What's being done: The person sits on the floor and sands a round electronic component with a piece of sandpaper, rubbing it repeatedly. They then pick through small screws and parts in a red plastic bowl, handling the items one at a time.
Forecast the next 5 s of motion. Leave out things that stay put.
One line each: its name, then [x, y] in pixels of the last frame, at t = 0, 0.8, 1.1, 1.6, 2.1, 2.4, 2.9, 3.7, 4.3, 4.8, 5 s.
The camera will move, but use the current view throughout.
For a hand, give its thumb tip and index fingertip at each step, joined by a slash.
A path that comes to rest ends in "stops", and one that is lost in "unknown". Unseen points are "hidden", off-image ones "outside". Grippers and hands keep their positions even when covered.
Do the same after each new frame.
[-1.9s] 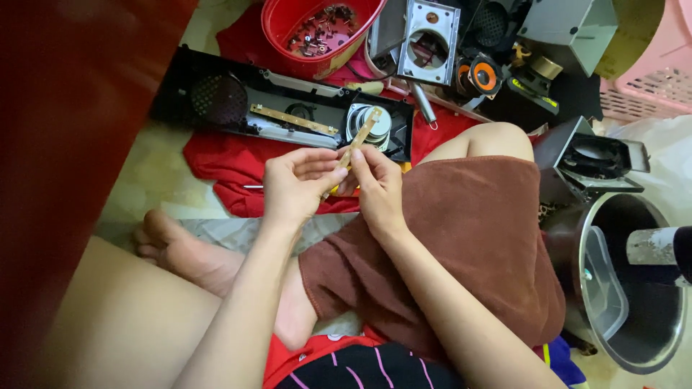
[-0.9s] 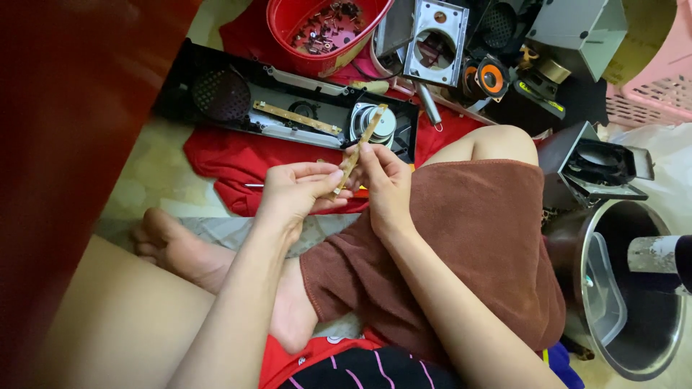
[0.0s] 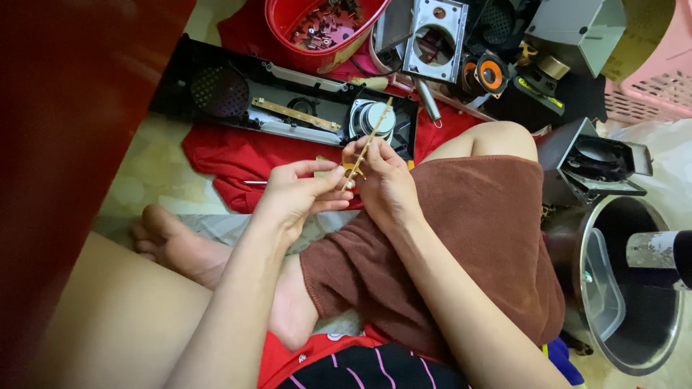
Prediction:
narrow green and tan circuit board strip: [367, 146] [337, 170] [324, 168] [292, 136] [291, 133] [295, 134] [295, 134] [297, 134] [290, 134] [289, 138] [291, 140]
narrow green and tan circuit board strip: [296, 115] [296, 115] [296, 115] [296, 115] [296, 115] [296, 115] [296, 115] [296, 115] [296, 115] [284, 121] [287, 128]
left hand: [341, 170]/[333, 166] [299, 162]/[288, 156] [285, 155]/[271, 150] [258, 143]/[259, 158] [282, 133]/[279, 153] [281, 129]/[283, 151] [277, 126]/[284, 147] [277, 126]/[285, 146] [285, 127]/[283, 146] [290, 133]/[287, 154] [290, 135]/[289, 156]
right hand: [372, 140]/[358, 142] [339, 178]/[335, 154] [326, 178]/[320, 159] [301, 140]/[295, 129] [296, 136]/[292, 126] [298, 143]/[296, 124] [345, 151]/[344, 136] [334, 148]/[338, 132] [326, 118]/[324, 114] [305, 130]/[304, 111] [305, 132]/[306, 118]

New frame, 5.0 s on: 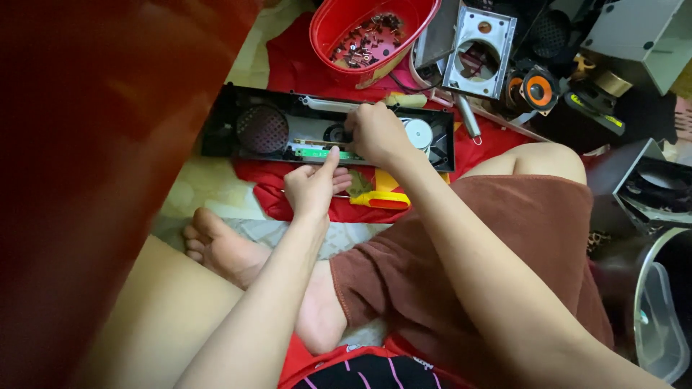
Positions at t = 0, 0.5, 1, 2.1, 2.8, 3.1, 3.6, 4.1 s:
narrow green and tan circuit board strip: [333, 144] [370, 163] [382, 197] [391, 197] [370, 170] [352, 123] [333, 107] [335, 107]
long black speaker housing: [328, 130] [339, 131] [345, 145] [345, 145] [345, 145] [334, 143] [327, 136] [326, 136]
left hand: [335, 150]/[334, 169] [336, 153]/[343, 172] [374, 177]/[382, 176] [356, 169]/[376, 176] [328, 151]/[336, 159] [291, 131]/[278, 115] [298, 107]/[291, 93] [299, 110]/[296, 96]
right hand: [350, 147]/[351, 134] [372, 186]/[375, 176] [383, 206]/[378, 198] [391, 201]/[397, 194] [380, 172]/[379, 163] [358, 130]/[361, 120] [337, 116]/[340, 105] [339, 116]/[339, 107]

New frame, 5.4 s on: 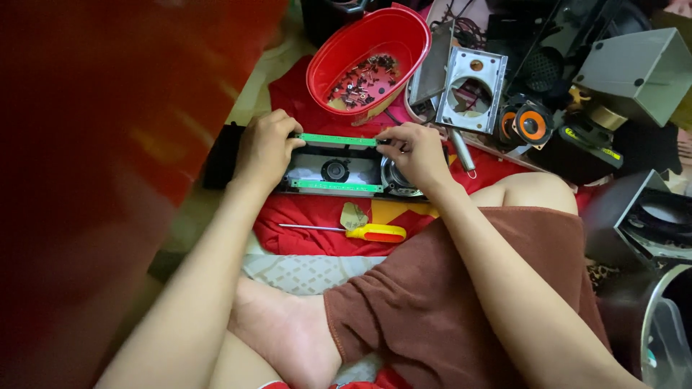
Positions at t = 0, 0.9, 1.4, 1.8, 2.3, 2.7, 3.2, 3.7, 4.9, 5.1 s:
narrow green and tan circuit board strip: [338, 140] [339, 140] [340, 136] [340, 137] [339, 139] [333, 137] [351, 142] [359, 149] stops
long black speaker housing: [328, 165] [329, 164] [331, 163] [330, 165] [330, 165] [331, 165] [341, 173] stops
left hand: [303, 143]/[300, 135] [303, 141]/[304, 132] [296, 137]/[286, 103] [291, 144]/[283, 120] [282, 146]/[297, 110] [298, 164]/[305, 136] [303, 180]/[313, 144] [312, 178]/[322, 140] [322, 87]/[324, 42] [333, 105]/[332, 55]
right hand: [379, 152]/[376, 140] [349, 149]/[346, 138] [313, 136]/[313, 130] [312, 137]/[309, 130] [311, 140]/[311, 134] [318, 142]/[315, 134] [400, 153]/[392, 156] [468, 227]/[458, 220] [467, 215]/[458, 209] [469, 213]/[460, 209]

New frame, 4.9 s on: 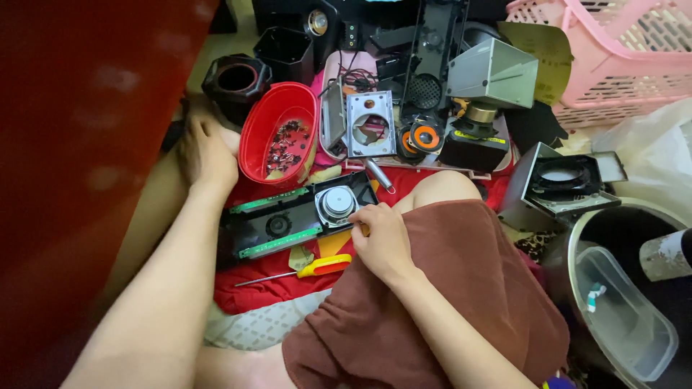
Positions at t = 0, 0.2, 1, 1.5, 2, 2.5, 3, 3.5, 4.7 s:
red plastic bowl of screws: [280, 135] [280, 135] [280, 135] [278, 132] [276, 120] [341, 227] [340, 273] [319, 264] [312, 268]
black plastic speaker ring frame: [236, 77] [236, 77] [236, 77] [236, 77] [236, 77] [236, 77] [231, 173] [236, 171] [233, 79]
left hand: [215, 158]/[206, 123] [229, 169]/[214, 132] [221, 134]/[215, 121] [250, 159]/[237, 156] [228, 146]/[217, 143] [256, 258]/[258, 260] [223, 184]/[217, 192] [255, 189]/[233, 177] [237, 93]/[233, 90]
right hand: [358, 227]/[348, 224] [359, 226]/[350, 224] [357, 227]/[348, 225] [356, 229]/[348, 228] [360, 226]/[350, 219] [408, 178]/[394, 193] [384, 235]/[373, 214] stops

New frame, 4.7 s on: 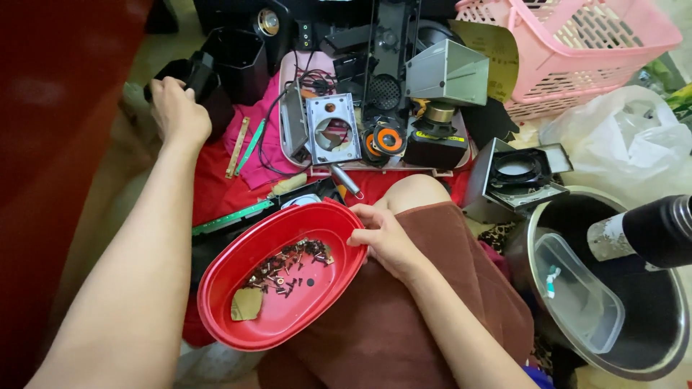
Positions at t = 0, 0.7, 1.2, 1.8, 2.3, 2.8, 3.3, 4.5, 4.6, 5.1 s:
red plastic bowl of screws: [282, 274] [277, 271] [254, 290] [244, 337] [242, 340] [246, 345] [237, 348] [234, 355] stops
black plastic speaker ring frame: [182, 78] [174, 78] [150, 112] hidden hidden hidden hidden hidden hidden hidden
left hand: [186, 93]/[182, 90] [182, 110]/[165, 80] [107, 303]/[175, 287] [134, 317]/[172, 314] [189, 332]/[178, 304] [183, 353]/[205, 287] [178, 364]/[208, 291] [173, 374]/[203, 295] [170, 375]/[202, 296] [174, 369]/[202, 297]
right hand: [348, 242]/[337, 220] [348, 237]/[332, 211] [321, 247]/[310, 218] [307, 283]/[293, 257] [283, 288]/[285, 261] [284, 344]/[257, 330] [287, 323]/[266, 308] [246, 329]/[243, 324] [245, 330]/[244, 323] [230, 359]/[218, 341]

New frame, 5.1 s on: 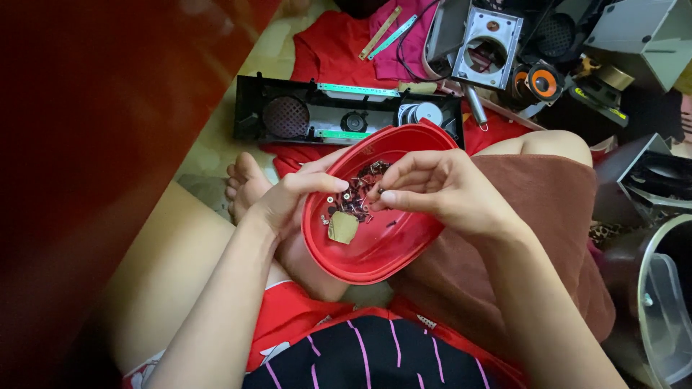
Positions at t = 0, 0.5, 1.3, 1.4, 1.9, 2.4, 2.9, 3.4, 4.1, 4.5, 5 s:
right hand: [388, 203]/[379, 186] [379, 221]/[372, 211] [366, 191]/[357, 192] [376, 191]/[369, 188] [392, 185]/[381, 185] [390, 185]/[372, 175] [362, 194]/[363, 191] [398, 188]/[389, 182] [421, 187]/[407, 182] [412, 223]/[403, 220] [385, 242]/[386, 241]

